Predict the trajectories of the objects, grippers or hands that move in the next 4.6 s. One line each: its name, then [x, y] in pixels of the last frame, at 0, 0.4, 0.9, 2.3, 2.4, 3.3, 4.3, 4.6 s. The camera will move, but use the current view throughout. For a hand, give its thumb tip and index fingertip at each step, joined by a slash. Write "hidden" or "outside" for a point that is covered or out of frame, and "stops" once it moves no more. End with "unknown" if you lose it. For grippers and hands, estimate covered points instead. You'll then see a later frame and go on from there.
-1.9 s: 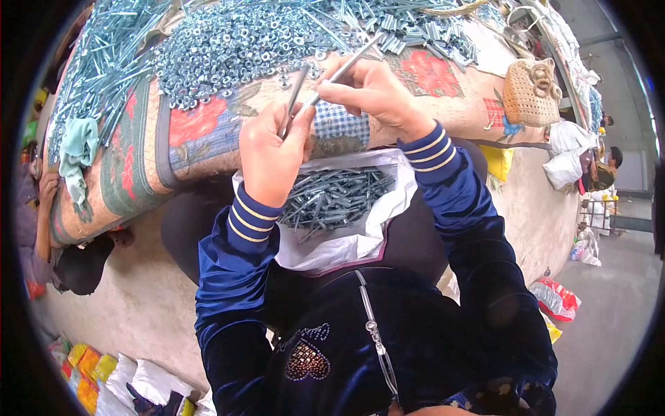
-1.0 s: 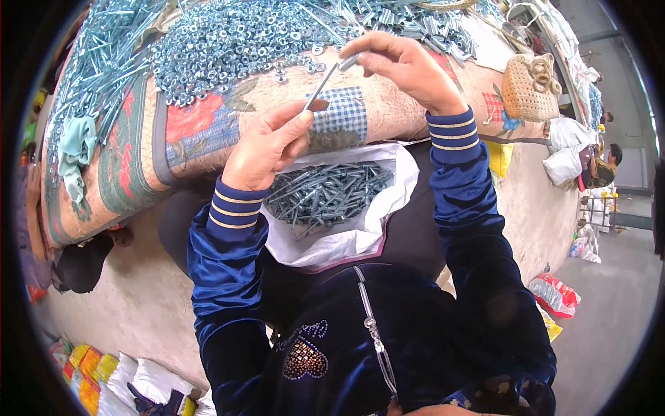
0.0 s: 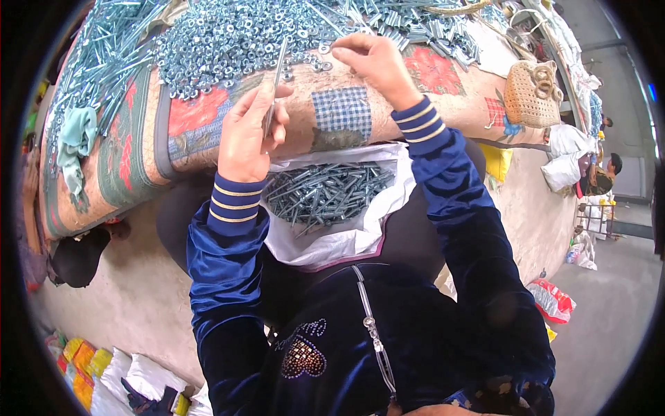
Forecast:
long steel bolt: [274, 87] [260, 81] [290, 93] [301, 102] [302, 100] [346, 65] [332, 72] [329, 73]
short metal sleeve: [268, 121] [258, 115] [276, 125] [285, 124] [284, 125] [326, 92] [307, 100] [301, 103]
small steel nut: hidden [316, 52] [324, 48] [327, 62] [322, 74] [336, 78] [320, 83] [313, 88]
left hand: [272, 87]/[290, 95] [255, 85]/[273, 82] [284, 95]/[296, 95] [271, 89]/[290, 92] [268, 88]/[286, 92] [311, 110]/[314, 123] [310, 111]/[297, 119] [302, 114]/[288, 116]
right hand: [334, 52]/[330, 47] [324, 61]/[322, 52] [335, 46]/[335, 43] [338, 57]/[330, 51] [327, 68]/[324, 64] [350, 47]/[336, 58] [335, 51]/[328, 49] [314, 90]/[312, 83]

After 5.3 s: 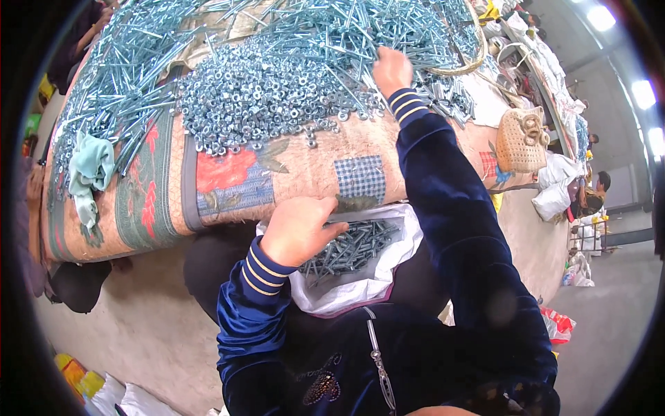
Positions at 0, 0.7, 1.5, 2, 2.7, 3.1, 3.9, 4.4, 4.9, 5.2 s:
bunch of long steel bolts: [376, 54] [367, 67] [413, 98] [376, 133] [312, 189] [293, 178] [296, 182] [330, 181] [318, 177] [314, 178]
small handful of long steel bolts: hidden hidden hidden hidden hidden hidden [352, 56] [335, 182] hidden hidden
left hand: [345, 228]/[327, 218] [343, 223]/[327, 215] [346, 218]/[331, 213] [344, 172]/[346, 167] [310, 157]/[336, 162] [298, 159]/[318, 159] [303, 157]/[316, 157] [323, 148]/[342, 146] [320, 152]/[334, 144] [315, 151]/[328, 151]
right hand: [377, 60]/[382, 59] [361, 77]/[372, 71] [404, 99]/[410, 106] [380, 144]/[372, 158] [352, 159]/[327, 142] [316, 44]/[342, 51] [360, 70]/[370, 69] [339, 168]/[345, 153] [352, 170]/[345, 160] [356, 171]/[356, 164]

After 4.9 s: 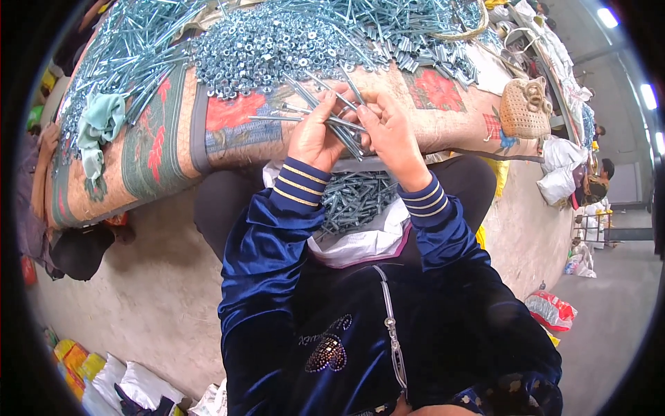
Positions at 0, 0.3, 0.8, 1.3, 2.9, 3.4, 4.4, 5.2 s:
bunch of long steel bolts: [327, 118] [323, 118] [321, 125] [338, 129] [318, 107] [333, 116] [308, 105] [287, 100]
long steel bolt: hidden hidden hidden hidden [336, 99] [358, 115] [335, 99] [312, 90]
short metal sleeve: hidden hidden hidden hidden [381, 45] [379, 70] [324, 137] [307, 129]
left hand: [330, 94]/[343, 89] [325, 93]/[337, 95] [312, 86]/[339, 104] [340, 110]/[365, 116] [337, 110]/[348, 110] [354, 130]/[361, 132] [332, 115]/[335, 114] [308, 103]/[314, 104]
right hand: [360, 110]/[354, 102] [365, 111]/[364, 106] [406, 108]/[401, 112] [379, 108]/[368, 94] [381, 43]/[384, 46] [389, 65]/[381, 61] [375, 72]/[376, 68] [389, 71]/[386, 64]

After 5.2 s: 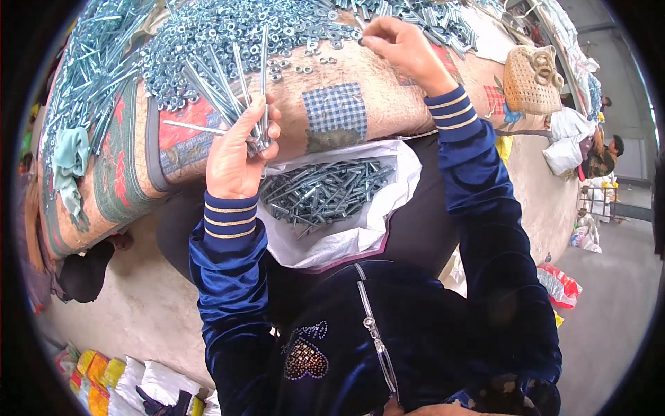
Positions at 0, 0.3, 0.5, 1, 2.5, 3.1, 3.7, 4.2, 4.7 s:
bunch of long steel bolts: [235, 102] [238, 102] [244, 98] [253, 104] [253, 95] [259, 103] stops
long steel bolt: [263, 83] [269, 83] [279, 85] [293, 95] [308, 88] [330, 71] [325, 70] [323, 69] [320, 73]
short metal sleeve: [263, 131] [266, 132] [271, 133] [282, 137] [290, 123] [307, 102] [302, 99] [301, 99] [297, 103]
small steel nut: hidden [324, 56] [332, 44] [311, 38] [299, 103] [315, 91] [312, 86] [313, 83] [307, 89]
left hand: [258, 102]/[269, 99] [263, 102]/[272, 99] [273, 106]/[277, 104] [289, 110]/[295, 108] [286, 102]/[290, 99] [300, 114]/[301, 115] [296, 114]/[300, 118] stops
right hand: [362, 43]/[359, 35] [333, 59]/[329, 49] [333, 48]/[332, 43] [321, 43]/[316, 33] [303, 94]/[299, 87] [333, 46]/[319, 54] [326, 60]/[333, 68] [325, 60]/[334, 71] [304, 89]/[310, 91]

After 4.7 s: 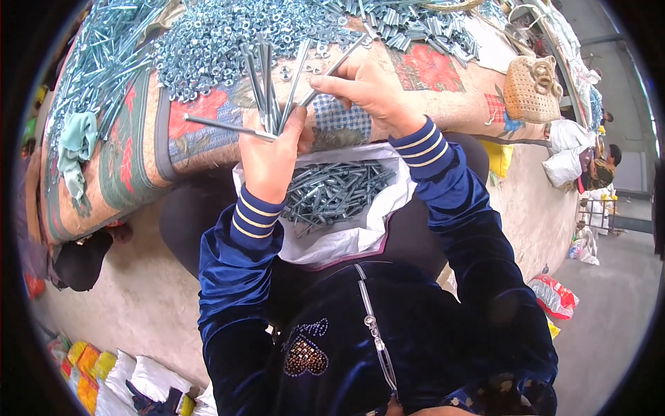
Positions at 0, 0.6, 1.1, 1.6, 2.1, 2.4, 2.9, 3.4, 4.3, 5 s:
bunch of long steel bolts: [268, 98] [261, 98] [258, 99] [263, 102] [265, 100] [259, 102] [242, 100] [238, 100] [214, 103] [256, 98]
long steel bolt: hidden [297, 93] [296, 96] [306, 101] [312, 101] [305, 101] [282, 91] [278, 93] [256, 90] [301, 108]
short metal sleeve: hidden [374, 31] [373, 29] [361, 40] [360, 47] [296, 113] [269, 133] [264, 134] [250, 129] [282, 134]
small steel nut: hidden hidden hidden hidden hidden hidden hidden hidden [286, 66] [329, 73]
left hand: [303, 111]/[304, 115] [292, 101]/[295, 102] [288, 103]/[299, 106] [296, 108]/[303, 113] [303, 110]/[304, 111] [292, 99]/[297, 101] [276, 98]/[282, 100] [272, 97]/[274, 99] [250, 92]/[249, 91] [292, 101]/[292, 102]
right hand: [313, 88]/[319, 91] [383, 24]/[383, 18] [375, 32]/[377, 26] [371, 45]/[359, 40] [374, 42]/[365, 43] [307, 106]/[310, 108] [347, 46]/[356, 43] [329, 60]/[330, 53] [281, 68]/[293, 62] [333, 71]/[331, 68]

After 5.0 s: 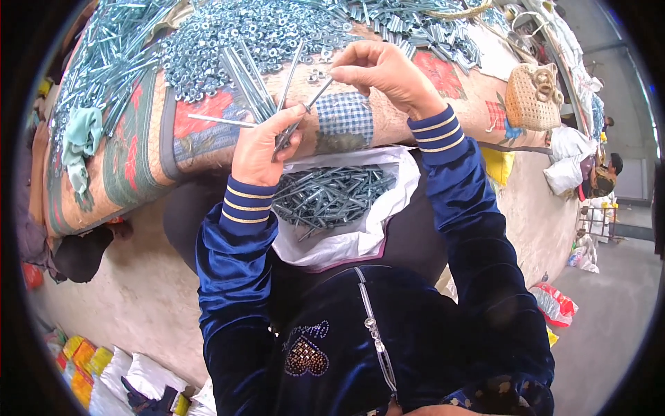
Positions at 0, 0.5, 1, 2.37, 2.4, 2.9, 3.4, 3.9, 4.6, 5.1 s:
bunch of long steel bolts: [260, 101] [247, 100] [270, 103] [262, 99] [262, 99] [258, 97] [264, 100] [274, 102] [251, 96] [242, 96]
long steel bolt: [303, 112] [345, 72] [338, 75] [332, 74] [332, 74] [327, 133] hidden hidden hidden hidden
short metal sleeve: [285, 137] [321, 101] [318, 100] [310, 99] [310, 99] [331, 152] hidden hidden hidden hidden
small steel nut: [331, 78] [347, 69] [334, 82] [320, 86] [320, 87] hidden hidden hidden hidden hidden
short metal sleeve: hidden hidden hidden hidden hidden hidden [398, 47] [367, 64] [273, 129] [265, 130]
left hand: [295, 105]/[295, 106] [278, 98]/[288, 104] [304, 110]/[314, 116] [303, 112]/[301, 114] [304, 112]/[301, 115] [289, 104]/[297, 111] [294, 106]/[303, 113] [309, 115]/[317, 123] [283, 100]/[289, 100] [270, 95]/[282, 97]
right hand: [335, 76]/[334, 73] [355, 49]/[338, 64] [343, 57]/[330, 70] [332, 70]/[330, 68] [331, 73]/[327, 71] [337, 115]/[339, 100] [407, 57]/[407, 52] [376, 71]/[360, 62] [335, 55]/[332, 48] [342, 53]/[341, 50]

